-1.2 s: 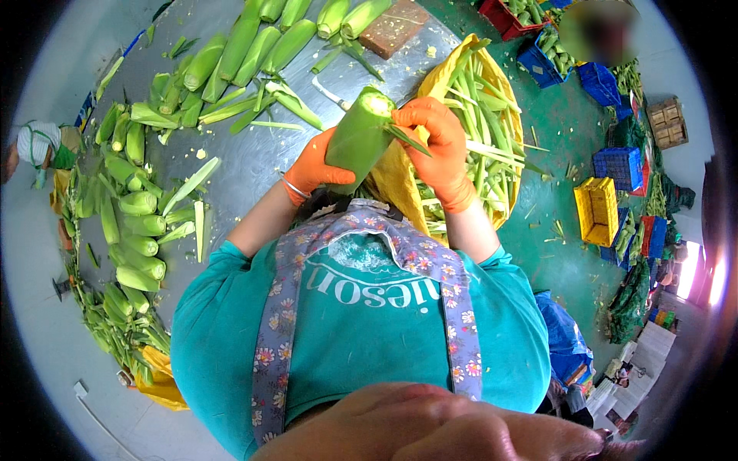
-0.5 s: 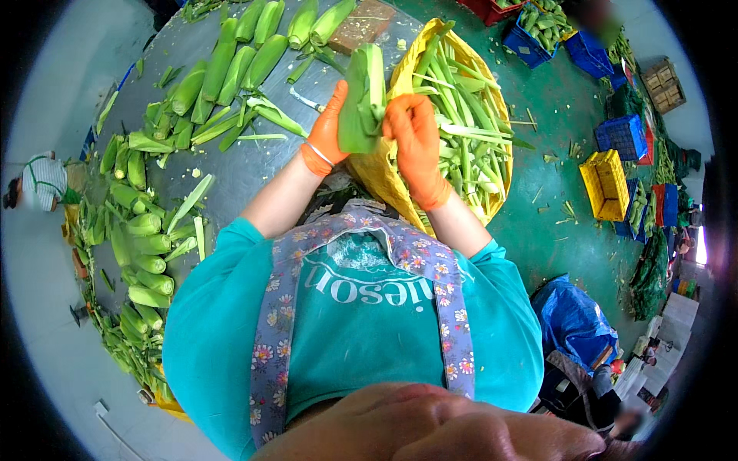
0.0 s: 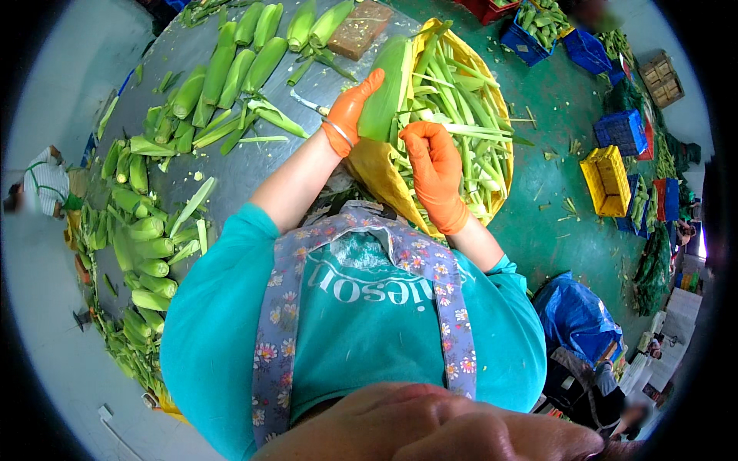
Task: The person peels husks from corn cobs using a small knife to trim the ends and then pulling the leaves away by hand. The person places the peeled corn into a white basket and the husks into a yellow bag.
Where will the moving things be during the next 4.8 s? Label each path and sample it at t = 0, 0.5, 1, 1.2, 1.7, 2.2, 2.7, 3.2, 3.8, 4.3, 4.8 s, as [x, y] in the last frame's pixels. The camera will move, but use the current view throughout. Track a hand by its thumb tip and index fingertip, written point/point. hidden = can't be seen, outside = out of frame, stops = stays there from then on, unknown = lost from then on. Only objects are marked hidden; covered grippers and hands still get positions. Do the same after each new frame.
ear of corn: [386, 90] [371, 84] [395, 118] [399, 115] [407, 129] [397, 120] [380, 132] [397, 128] [397, 135] [391, 124] [396, 133]
green corn husk: hidden hidden hidden hidden [425, 96] [427, 109] [438, 128] hidden hidden hidden hidden
pale green corn husk: hidden hidden hidden hidden hidden hidden hidden hidden [420, 101] [432, 126] [420, 137]
left hand: [374, 73]/[396, 80] [345, 70]/[388, 77] [411, 142]/[403, 105] [415, 141]/[408, 105] [411, 158]/[415, 113] [415, 142]/[400, 102] [373, 111]/[393, 112] [411, 129]/[408, 104] [407, 136]/[411, 107] [370, 102]/[397, 99] [395, 114]/[408, 104]
right hand: [409, 140]/[405, 134] [431, 93]/[432, 78] [403, 114]/[408, 90] [412, 110]/[422, 88] [438, 87]/[430, 88] [450, 94]/[438, 93] [468, 86]/[458, 84] [407, 109]/[411, 95] [421, 112]/[422, 109] [464, 99]/[456, 97] [412, 111]/[406, 107]

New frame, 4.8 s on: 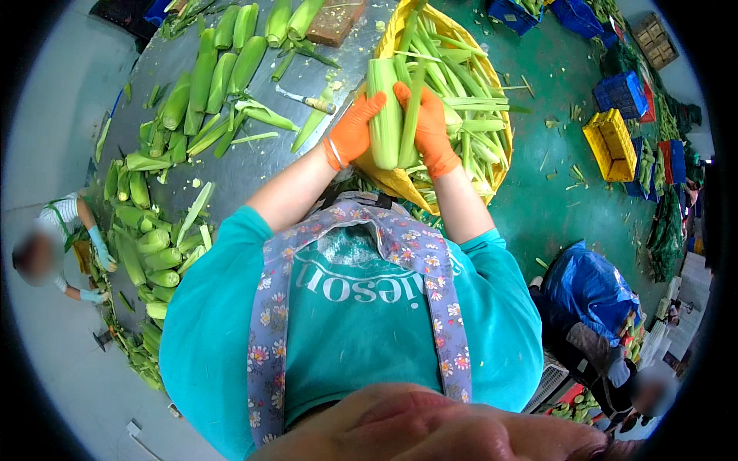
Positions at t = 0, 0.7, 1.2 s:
ear of corn: [384, 113] [337, 136] [300, 164]
pale green corn husk: [412, 115] [446, 87] [446, 87]
left hand: [380, 94]/[394, 82] [351, 153]/[354, 114] [315, 158]/[316, 139]
right hand: [398, 88]/[392, 86] [374, 71]/[372, 62] [313, 94]/[315, 83]

